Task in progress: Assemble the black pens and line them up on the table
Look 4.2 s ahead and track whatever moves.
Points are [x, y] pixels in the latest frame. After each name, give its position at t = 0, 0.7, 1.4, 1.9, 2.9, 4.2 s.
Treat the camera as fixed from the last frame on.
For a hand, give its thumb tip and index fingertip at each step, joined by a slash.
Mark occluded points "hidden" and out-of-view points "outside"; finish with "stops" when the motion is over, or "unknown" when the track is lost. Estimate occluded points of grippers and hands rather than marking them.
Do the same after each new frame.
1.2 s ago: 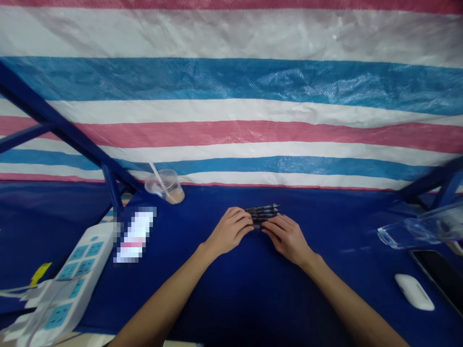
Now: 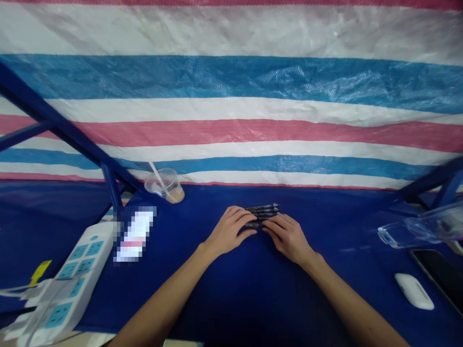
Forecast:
black pen: [257, 226] [258, 216] [259, 227] [259, 226] [258, 226] [261, 219]
left hand: [255, 230]/[257, 223] [246, 216]/[249, 214] [257, 229]/[256, 228] [255, 227]/[255, 223] [254, 227]/[254, 225] [250, 223]/[250, 220]
right hand: [267, 229]/[261, 225] [275, 219]/[267, 217] [263, 229]/[261, 228] [267, 226]/[263, 226] [264, 228]/[263, 228] [288, 207]/[278, 219]

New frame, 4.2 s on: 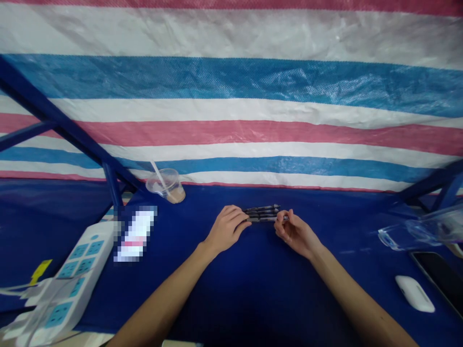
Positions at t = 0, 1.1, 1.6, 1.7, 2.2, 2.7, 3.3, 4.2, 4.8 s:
black pen: [262, 220] [260, 218] [260, 202] [260, 204] [262, 211] stops
black pen: [262, 220] [262, 220] [262, 220] [262, 220] [262, 223] [262, 230] [261, 230] [260, 226] [260, 226]
black pen: [260, 216] [260, 216] [260, 216] [260, 216] [262, 220] [262, 226] [261, 226] hidden hidden
black pen: [260, 212] [260, 212] [260, 212] [260, 212] [262, 217] [262, 222] stops
black pen: [260, 208] [260, 208] [260, 208] [260, 208] [262, 214] [262, 218] stops
left hand: [251, 223]/[251, 221] [248, 219]/[248, 216] [248, 204]/[249, 204] [248, 205]/[250, 204] [257, 229]/[259, 211] [255, 233]/[259, 213] [256, 234]/[259, 215] [254, 224]/[254, 223] [254, 226]/[253, 226]
right hand: [289, 208]/[280, 220] [275, 217]/[272, 212] [272, 199]/[271, 201] [272, 199]/[271, 202] [264, 223]/[264, 209] [266, 233]/[265, 214] [265, 236]/[266, 235] [268, 227]/[263, 225] [269, 226]/[262, 226]

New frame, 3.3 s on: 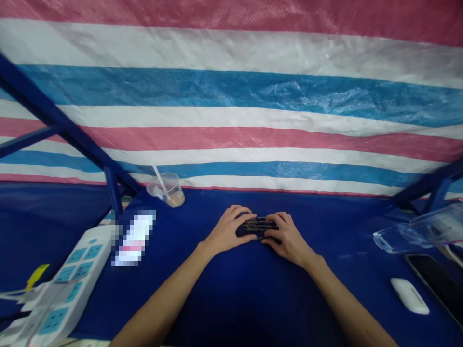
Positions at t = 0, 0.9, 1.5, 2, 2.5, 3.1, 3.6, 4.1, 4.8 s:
left hand: [255, 237]/[258, 219] [253, 228]/[253, 227] [253, 229]/[253, 229] [252, 229]/[248, 235] [250, 227]/[245, 238] [253, 229]/[253, 225] [253, 228]/[252, 226] [255, 231]/[256, 224] [254, 231]/[257, 228]
right hand: [264, 239]/[265, 238] [266, 230]/[262, 229] [268, 230]/[261, 230] [267, 230]/[261, 231] [267, 231]/[261, 231] [270, 228]/[264, 223] [268, 230]/[262, 226] stops

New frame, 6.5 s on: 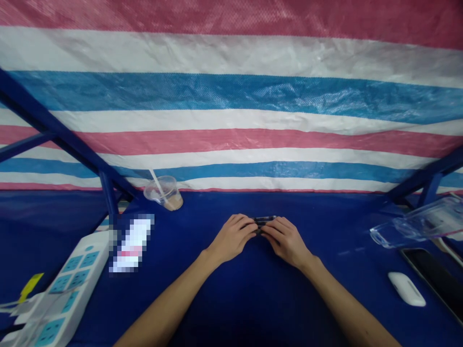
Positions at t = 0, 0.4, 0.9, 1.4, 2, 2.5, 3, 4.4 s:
left hand: [255, 234]/[259, 230] [254, 233]/[258, 231] [255, 234]/[258, 228] [254, 232]/[257, 230] [251, 226]/[250, 227] [248, 223]/[247, 222] [255, 231]/[254, 230] [252, 230]/[251, 231]
right hand: [265, 233]/[259, 231] [265, 233]/[260, 231] [266, 232]/[260, 230] [265, 233]/[260, 230] [271, 226]/[264, 224] [275, 222]/[267, 219] [265, 230]/[260, 227] [267, 229]/[263, 229]

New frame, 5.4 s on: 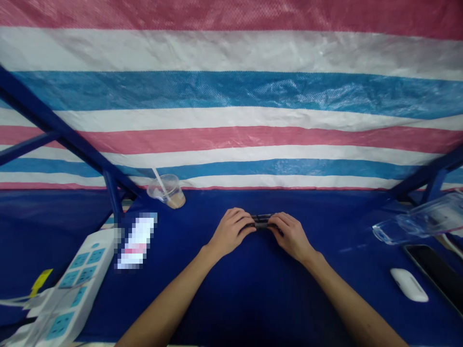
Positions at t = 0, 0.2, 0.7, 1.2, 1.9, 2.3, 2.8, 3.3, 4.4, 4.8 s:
black pen: [261, 226] [260, 226] [261, 227] [259, 227] [260, 228] [261, 228] [261, 221] [270, 221] [266, 221] [262, 209]
left hand: [255, 228]/[255, 224] [253, 225]/[254, 226] [253, 226]/[255, 224] [254, 228]/[254, 228] [255, 228]/[256, 230] [255, 229]/[256, 231] [247, 219]/[248, 221] [248, 220]/[249, 220] [249, 222]/[251, 222] [247, 212]/[248, 210]
right hand: [270, 225]/[267, 226] [269, 226]/[266, 226] [268, 226]/[265, 226] [267, 227]/[265, 228] [268, 227]/[268, 230] [269, 227]/[270, 232] [271, 223]/[272, 219] [291, 207]/[276, 218] [291, 207]/[279, 222] [282, 207]/[275, 208]

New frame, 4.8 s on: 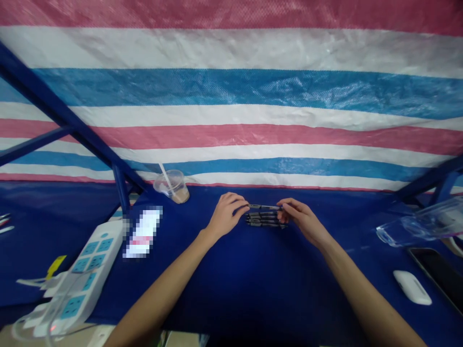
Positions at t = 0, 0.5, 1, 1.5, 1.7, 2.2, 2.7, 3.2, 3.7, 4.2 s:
left hand: [249, 209]/[250, 206] [249, 208]/[252, 209] [248, 210]/[250, 210] [251, 214]/[254, 211] [255, 220]/[258, 217] [259, 231]/[261, 227] [260, 231]/[262, 229] [257, 228]/[257, 229] [255, 225]/[255, 222] [257, 228]/[254, 225]
right hand: [283, 205]/[277, 206] [277, 203]/[275, 206] [276, 207]/[276, 210] [275, 219]/[275, 218] [271, 224]/[272, 224] [269, 230]/[269, 230] [265, 232]/[264, 231] [266, 231]/[264, 233] [272, 228]/[261, 221] [267, 229]/[262, 225]

